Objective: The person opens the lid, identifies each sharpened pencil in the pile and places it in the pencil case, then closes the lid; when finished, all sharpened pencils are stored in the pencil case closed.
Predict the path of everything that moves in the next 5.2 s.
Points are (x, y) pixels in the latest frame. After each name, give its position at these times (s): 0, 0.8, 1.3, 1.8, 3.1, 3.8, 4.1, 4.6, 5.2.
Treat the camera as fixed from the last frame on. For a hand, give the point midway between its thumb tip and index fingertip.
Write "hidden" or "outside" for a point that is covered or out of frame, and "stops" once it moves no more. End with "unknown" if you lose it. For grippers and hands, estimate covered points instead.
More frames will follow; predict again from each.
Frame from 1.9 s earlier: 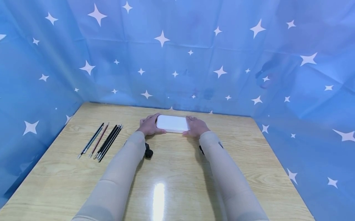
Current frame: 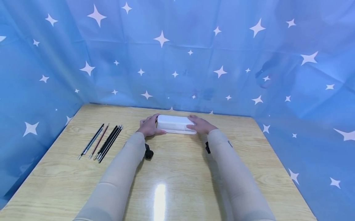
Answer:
left hand: (167, 123) (166, 122) (166, 122) (167, 122) (166, 122) (167, 123) (166, 122) (153, 121) (131, 124)
right hand: (191, 120) (199, 111) (201, 106) (200, 107) (199, 122) (195, 125) unknown

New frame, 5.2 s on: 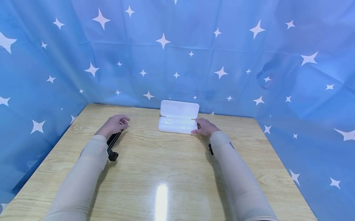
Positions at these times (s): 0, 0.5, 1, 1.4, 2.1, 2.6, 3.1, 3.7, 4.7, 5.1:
blue pencil: (96, 140) (96, 140) (96, 140) (96, 140) (93, 140) (95, 138) (96, 137) (95, 136) (105, 131) (112, 127)
left hand: (133, 123) (116, 124) (104, 126) (104, 128) (103, 132) (102, 135) (103, 135) (103, 132) (115, 127) (120, 125)

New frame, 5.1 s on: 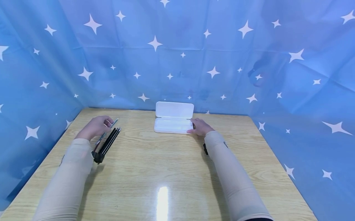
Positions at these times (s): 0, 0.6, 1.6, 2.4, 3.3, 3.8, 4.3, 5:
blue pencil: (107, 130) (120, 127) (142, 121) (156, 118) (168, 120) (172, 120) (170, 123) (174, 123)
left hand: (115, 127) (127, 126) (149, 121) (162, 119) (173, 120) (177, 119) (164, 118) (166, 121)

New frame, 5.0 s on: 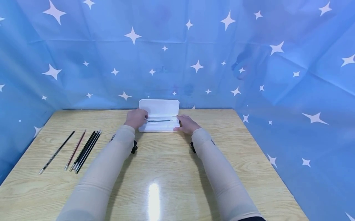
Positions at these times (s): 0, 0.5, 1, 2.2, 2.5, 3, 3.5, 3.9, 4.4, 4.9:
left hand: (150, 119) (135, 117) (113, 120) (90, 135) (91, 136) (89, 141) (88, 142) (90, 140) (92, 142) (94, 143)

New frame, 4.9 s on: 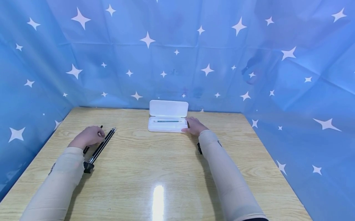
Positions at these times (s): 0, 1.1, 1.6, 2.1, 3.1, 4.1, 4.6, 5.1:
black sharpened pencil: (101, 144) (98, 142) (99, 142) (101, 137) (116, 118) (129, 111) (139, 108) (150, 108)
left hand: (107, 139) (107, 137) (108, 136) (111, 131) (121, 113) (134, 107) (144, 105) (155, 104)

